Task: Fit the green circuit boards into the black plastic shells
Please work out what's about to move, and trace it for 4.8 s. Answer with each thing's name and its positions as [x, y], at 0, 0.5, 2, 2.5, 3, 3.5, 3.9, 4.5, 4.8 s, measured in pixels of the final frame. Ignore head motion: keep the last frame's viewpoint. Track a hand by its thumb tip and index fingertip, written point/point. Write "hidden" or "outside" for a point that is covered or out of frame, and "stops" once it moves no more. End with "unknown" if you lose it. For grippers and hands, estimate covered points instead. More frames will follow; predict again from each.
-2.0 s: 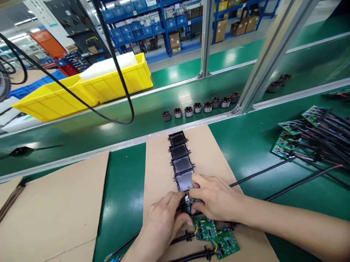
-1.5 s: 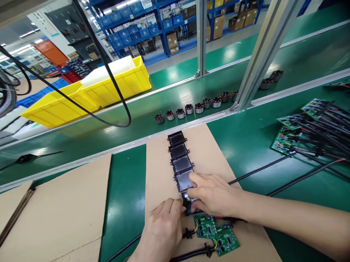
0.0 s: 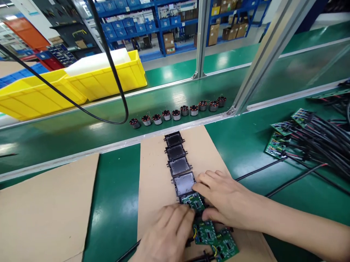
green circuit board with cables: [192, 202] [194, 199] [197, 200] [199, 205] [132, 109] [110, 119] stops
green circuit board with cables: [205, 233] [205, 233] [205, 233] [205, 233] [205, 231] [205, 228] [202, 221] [182, 187] [184, 185]
black plastic shell: [192, 205] [195, 201] [199, 202] [200, 207] [132, 110] [110, 119] stops
left hand: [183, 227]/[192, 209] [189, 226]/[200, 214] [197, 223]/[201, 212] [189, 217]/[196, 197] [132, 120]/[129, 109] [169, 168]/[174, 164] [200, 220]/[201, 227] [179, 196]/[176, 181] [176, 195]/[178, 182]
right hand: [201, 218]/[197, 197] [206, 220]/[199, 199] [211, 198]/[208, 197] [209, 199]/[208, 203] [207, 89]/[205, 90] [222, 209]/[224, 210] [223, 208]/[223, 218] [185, 181]/[185, 180] [187, 179]/[187, 180]

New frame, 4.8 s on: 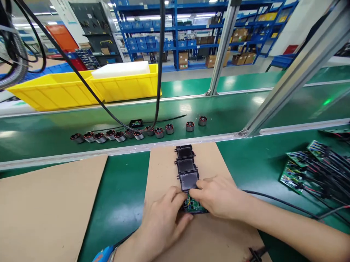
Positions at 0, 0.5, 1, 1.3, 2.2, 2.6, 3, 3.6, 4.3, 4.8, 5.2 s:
green circuit board with cables: [194, 204] [193, 208] [196, 211] [197, 212] [202, 217] [207, 210] [209, 209] [204, 205] [206, 205] [207, 205] [190, 184]
black plastic shell: [194, 206] [194, 211] [196, 214] [196, 214] [201, 219] [205, 212] [207, 211] [203, 207] [205, 208] [206, 208] [189, 185]
left hand: [185, 214]/[188, 199] [196, 227]/[192, 210] [181, 213]/[190, 216] [177, 222]/[187, 213] [176, 212]/[187, 216] [190, 233]/[205, 221] [190, 226]/[206, 217] [191, 226]/[204, 219] [188, 233]/[203, 209] [196, 231]/[207, 209] [173, 190]/[171, 170]
right hand: [198, 198]/[197, 198] [197, 213]/[199, 211] [196, 211]/[199, 211] [196, 212]/[199, 212] [185, 205]/[188, 200] [208, 231]/[201, 203] [210, 227]/[203, 207] [227, 212]/[222, 217] [220, 213]/[215, 208] [216, 209]/[216, 215] [216, 173]/[214, 170]

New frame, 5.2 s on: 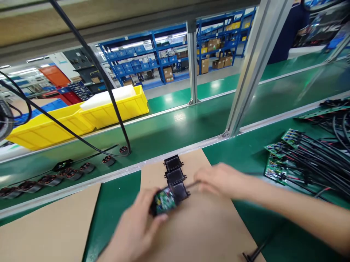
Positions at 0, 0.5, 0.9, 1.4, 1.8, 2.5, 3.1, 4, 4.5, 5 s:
green circuit board with cables: [165, 201] [146, 143] [118, 162] stops
green circuit board with cables: outside outside outside [200, 255] [183, 240] [184, 240] [184, 240] [188, 240] stops
black plastic shell: [164, 202] [146, 144] [118, 163] stops
black plastic shell: [179, 192] [179, 192] [185, 212] [189, 233] [183, 238] [185, 241] stops
left hand: [161, 208]/[159, 187] [150, 160]/[147, 149] [183, 230]/[191, 224] [196, 258]/[199, 258] [187, 256]/[179, 218] [184, 258]/[183, 224] [171, 257]/[178, 232] [167, 245]/[178, 235] [164, 251]/[173, 241] [168, 247]/[174, 236]
right hand: [201, 181]/[199, 178] [205, 154]/[201, 151] outside [214, 250]/[204, 243] [193, 241]/[191, 235] [191, 234]/[190, 235] [193, 234]/[195, 239] [190, 238]/[189, 238] [192, 233]/[188, 237] [191, 241]/[187, 239]

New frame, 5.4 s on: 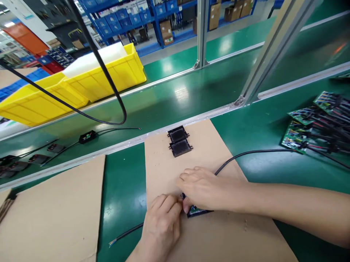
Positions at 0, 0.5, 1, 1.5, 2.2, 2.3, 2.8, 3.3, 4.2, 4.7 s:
green circuit board with cables: [196, 208] [197, 201] [202, 200] [199, 199] [197, 199] [196, 199] [198, 199] [198, 198] [184, 208] [199, 204]
black plastic shell: [196, 210] [196, 202] [202, 202] [199, 201] [197, 201] [196, 201] [198, 202] [199, 201] [184, 209] [200, 205]
left hand: [174, 208]/[184, 214] [198, 226]/[204, 211] [198, 217]/[208, 209] [199, 215]/[207, 209] [193, 217]/[206, 210] [194, 217]/[207, 210] [189, 216]/[202, 201] [192, 216]/[205, 198] [174, 213]/[181, 201] [190, 228]/[202, 200]
right hand: [181, 202]/[183, 193] [208, 216]/[200, 196] [214, 215]/[205, 195] [220, 195]/[223, 203] [212, 199]/[218, 205] [210, 201]/[216, 204] [218, 196]/[215, 199] [217, 194]/[213, 198] [187, 225]/[186, 208] [218, 208]/[205, 191]

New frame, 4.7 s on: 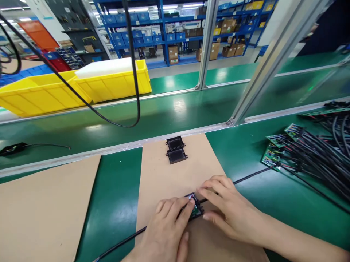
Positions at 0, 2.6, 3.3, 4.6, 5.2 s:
green circuit board with cables: [192, 205] [64, 137] stops
black plastic shell: [192, 207] [64, 138] stops
black plastic shell: [177, 156] [196, 198] hidden [190, 196] [190, 196]
black plastic shell: [175, 143] [185, 176] hidden [179, 175] [179, 175]
green circuit board with cables: hidden [348, 89] [252, 166] [217, 194] [221, 214]
green circuit board with cables: hidden [321, 102] [241, 191] [222, 218] [223, 233]
green circuit board with cables: hidden [308, 111] [253, 230] [227, 239] [229, 248]
left hand: [180, 233]/[194, 205] [208, 197]/[204, 169] [297, 170]/[286, 164] [228, 261]/[220, 242] [215, 253]/[213, 235]
right hand: [208, 214]/[197, 197] [336, 117]/[346, 114] [283, 207]/[288, 152] [220, 210]/[223, 199] [231, 241]/[223, 215]

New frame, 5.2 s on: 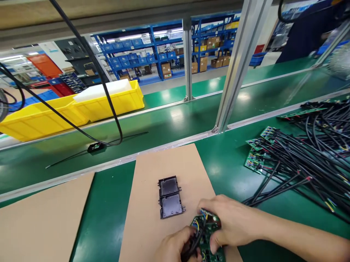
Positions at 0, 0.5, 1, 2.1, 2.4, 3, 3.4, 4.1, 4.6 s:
green circuit board with cables: [207, 221] [212, 246] [194, 198] [177, 205] [174, 208] [174, 201] [174, 205] stops
green circuit board with cables: [208, 240] [205, 231] [203, 222] stops
green circuit board with cables: [214, 255] [206, 247] [200, 239] stops
left hand: outside/[200, 244] outside/[203, 245] [164, 228]/[172, 233] [167, 224]/[174, 200] [173, 207]/[171, 203] [173, 215]/[169, 197] [170, 216]/[168, 197] [160, 204]/[164, 207] [156, 219]/[163, 207]
right hand: [213, 248]/[207, 221] [216, 242]/[205, 239] [192, 215]/[199, 212] [189, 211]/[186, 205] [185, 197]/[178, 194] [177, 196]/[172, 199] [180, 198]/[179, 201] [177, 197]/[180, 203] [177, 198]/[179, 204]

